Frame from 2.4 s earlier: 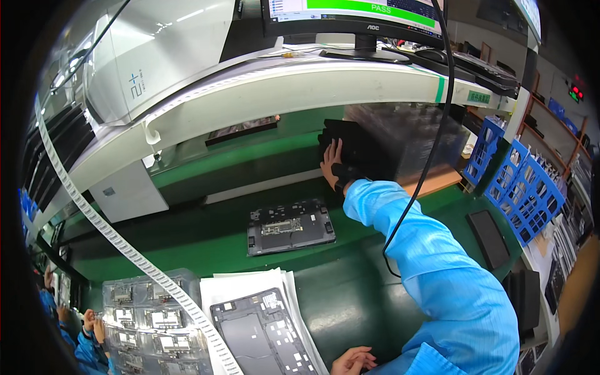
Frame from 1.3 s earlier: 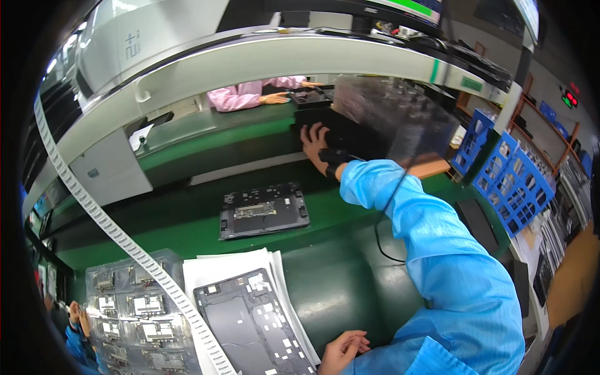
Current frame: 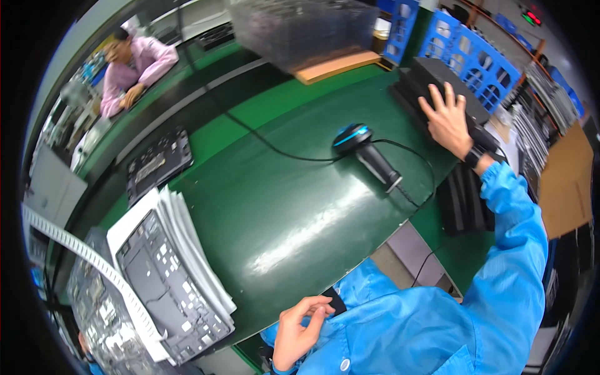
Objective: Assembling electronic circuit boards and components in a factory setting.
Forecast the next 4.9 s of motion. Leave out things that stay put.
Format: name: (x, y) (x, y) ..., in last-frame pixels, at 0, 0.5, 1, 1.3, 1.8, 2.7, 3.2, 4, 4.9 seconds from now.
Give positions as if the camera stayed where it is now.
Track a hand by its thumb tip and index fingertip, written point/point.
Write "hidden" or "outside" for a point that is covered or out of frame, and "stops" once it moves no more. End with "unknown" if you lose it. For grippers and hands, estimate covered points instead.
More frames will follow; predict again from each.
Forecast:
stack of black foam pads: (441, 96) (427, 102) stops
long strip of barcode labels: (94, 258) (94, 258) (112, 217) (120, 213) (152, 182) (58, 244) stops
small barcode sticker: hidden hidden hidden (169, 332) (186, 336) (281, 105) (448, 117) (442, 66) (348, 158)
gray tablet back cover: (171, 286) (171, 286) (171, 286) (171, 286) (171, 286) (171, 286) (176, 287) (60, 299) (270, 302)
black foam pad: hidden hidden hidden hidden hidden hidden hidden (435, 80) (422, 83)
left hand: (323, 309)/(326, 300) outside (152, 339)/(147, 336) (159, 343)/(149, 336) (167, 355)/(160, 352) (203, 360)/(183, 339) (198, 346)/(186, 338) (165, 371)/(172, 372) (231, 371)/(228, 360)
right hand: (433, 123)/(424, 100) (282, 270)/(281, 271) (206, 322)/(208, 318) (162, 341)/(153, 333) (169, 343)/(159, 341) (316, 235)/(277, 112) (408, 357)/(333, 118) (442, 105)/(444, 64) (472, 157)/(445, 56)

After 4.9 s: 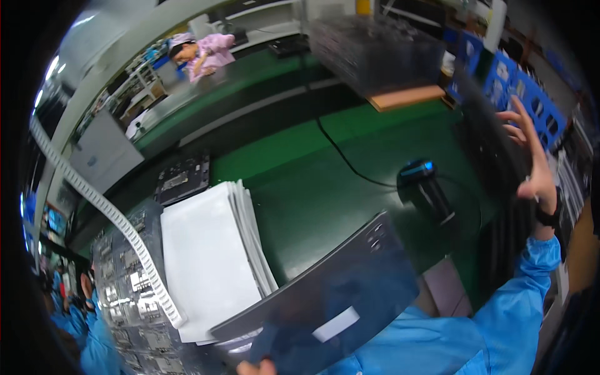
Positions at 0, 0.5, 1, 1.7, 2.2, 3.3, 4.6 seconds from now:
small barcode sticker: (426, 177) (338, 240) (348, 243) (362, 248) (361, 253) stops
gray tablet back cover: (319, 305) (232, 338) (340, 241) (337, 246) stops
black foam pad: (492, 127) (333, 227) (333, 244) stops
black and blue barcode scanner: (424, 183) (424, 183) (424, 183) (424, 183) (433, 172) (349, 206) (341, 195)
white protective sheet: (211, 258) (211, 258) (211, 258) (217, 255) (224, 258) (206, 282) hidden
left hand: (259, 363)/(259, 352) outside/(166, 367) (296, 263)/(265, 246) (263, 316)/(247, 302) (260, 316)/(261, 315) (244, 330)/(240, 329) (175, 350)/(151, 341)
right hand: (523, 197)/(509, 100) (382, 268)/(346, 234) (391, 231)/(395, 192) (368, 246)/(377, 253) (441, 186)/(461, 184) (365, 229)/(358, 222) (352, 216)/(351, 215)

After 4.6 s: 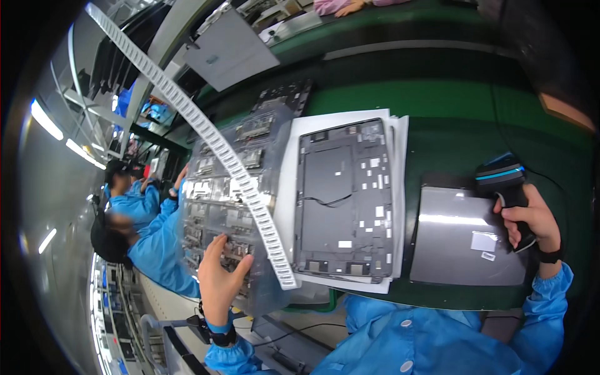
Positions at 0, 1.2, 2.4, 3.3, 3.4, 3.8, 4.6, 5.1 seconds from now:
gray tablet back cover: (467, 236) (467, 236) (467, 236) (480, 223) (480, 225) (478, 223) (484, 245) (580, 242)
black and blue barcode scanner: (504, 183) (391, 206) (504, 247) (567, 201) stops
narrow circuit board: (234, 258) (342, 290) (432, 249) (451, 219) (446, 217) (428, 211) (408, 264) (428, 268)
left hand: (246, 257)/(224, 238) (304, 297)/(312, 288) (394, 258)/(398, 267) (435, 274)/(420, 222) unknown
right hand: (504, 211)/(501, 208) (470, 359)/(479, 340) (493, 269)/(498, 250) (493, 238)/(513, 222) (493, 238)/(518, 218) (509, 231)/(530, 204) (468, 301)/(489, 260) unknown

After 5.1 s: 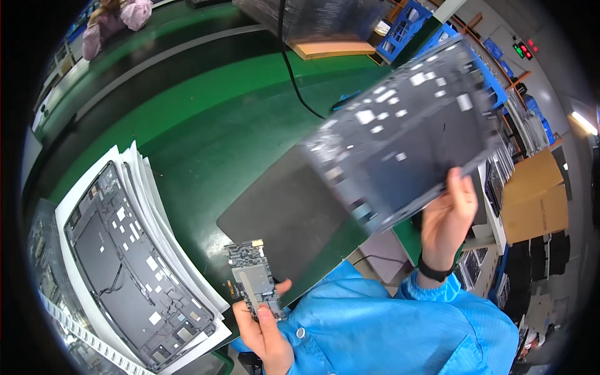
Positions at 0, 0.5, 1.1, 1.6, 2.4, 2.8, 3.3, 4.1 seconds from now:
gray tablet back cover: (405, 133) (300, 199) stops
narrow circuit board: (255, 279) (243, 317) (209, 326) (197, 268) (213, 263) (206, 258) (209, 255) (229, 240)
left hand: (261, 308)/(261, 291) (254, 337)/(244, 323) (260, 339)/(204, 317) (245, 299)/(223, 280) (246, 291)/(233, 273) (242, 288)/(231, 270) (244, 284)/(233, 271) (259, 277)/(252, 269)
right hand: (460, 174)/(453, 165) (355, 219)/(368, 238) (250, 254)/(264, 250) (284, 255)/(274, 245) (288, 285)/(282, 278) (279, 272)/(277, 262) (278, 270)/(276, 260) (292, 280)/(289, 273)

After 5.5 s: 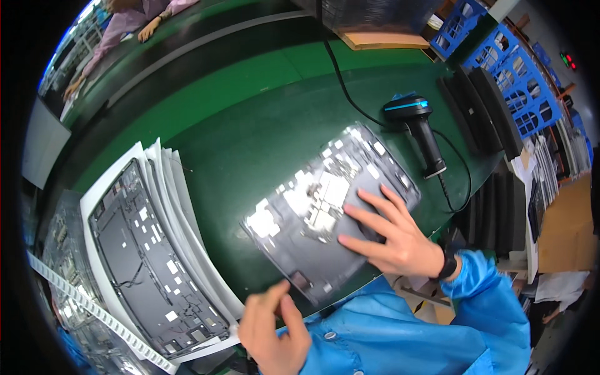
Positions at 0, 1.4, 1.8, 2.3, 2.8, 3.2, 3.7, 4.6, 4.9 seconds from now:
long strip of barcode labels: (94, 309) hidden (70, 307) stops
gray tablet back cover: (328, 211) (223, 76) stops
black and blue barcode scanner: (412, 120) (412, 120) (412, 120) (412, 120) (412, 120) (412, 120) (412, 120) (422, 142) (410, 222)
narrow circuit board: (328, 195) (210, 61) stops
small barcode sticker: hidden outside hidden hidden hidden (453, 159) (346, 246) (352, 232) (352, 232)
gray tablet back cover: (150, 262) (150, 262) (150, 262) (150, 262) hidden (310, 246) (317, 234) stops
black foam pad: hidden hidden hidden (487, 96) (402, 200) (360, 211) (311, 222) stops
white protective sheet: hidden hidden hidden hidden (151, 247) (151, 247) (147, 243) (178, 215) (263, 342)
left hand: (281, 298)/(280, 285) outside/(165, 373) outside (184, 354)/(177, 343) outside (217, 296)/(196, 276) (229, 321)/(189, 312) (210, 340)/(183, 333) (224, 350)/(222, 349)
right hand: (366, 247)/(346, 233) (178, 374)/(178, 362) outside (489, 114)/(504, 89) (450, 257)/(451, 181) (433, 190)/(444, 162) (353, 243)/(362, 246) (419, 171)/(415, 160) (420, 252)/(420, 233)

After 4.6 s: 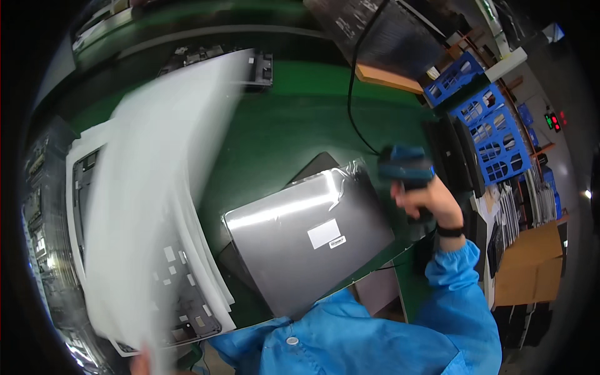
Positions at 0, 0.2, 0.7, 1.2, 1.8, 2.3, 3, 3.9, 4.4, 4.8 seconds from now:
black and blue barcode scanner: (407, 171) (388, 240) (388, 229) (350, 219) (305, 370) (393, 183) (411, 167) stops
gray tablet back cover: (307, 236) (307, 236) (307, 236) (307, 236) (307, 236) (307, 236) (313, 227) (300, 250) (312, 239) (312, 239)
white protective sheet: (155, 192) (218, 350) hidden hidden hidden hidden hidden hidden hidden hidden
narrow circuit board: hidden hidden hidden hidden (167, 323) (283, 368) hidden outside outside (187, 342)
left hand: (172, 340)/(143, 328) (177, 354)/(174, 352) outside unknown
right hand: (398, 197)/(396, 187) (394, 270)/(394, 253) (396, 261)/(380, 235) (365, 251)/(346, 232) outside/(316, 365) (387, 208)/(385, 198) (316, 311)/(305, 258) (382, 253)/(372, 282) (240, 279)/(256, 271) (259, 328)/(259, 319)

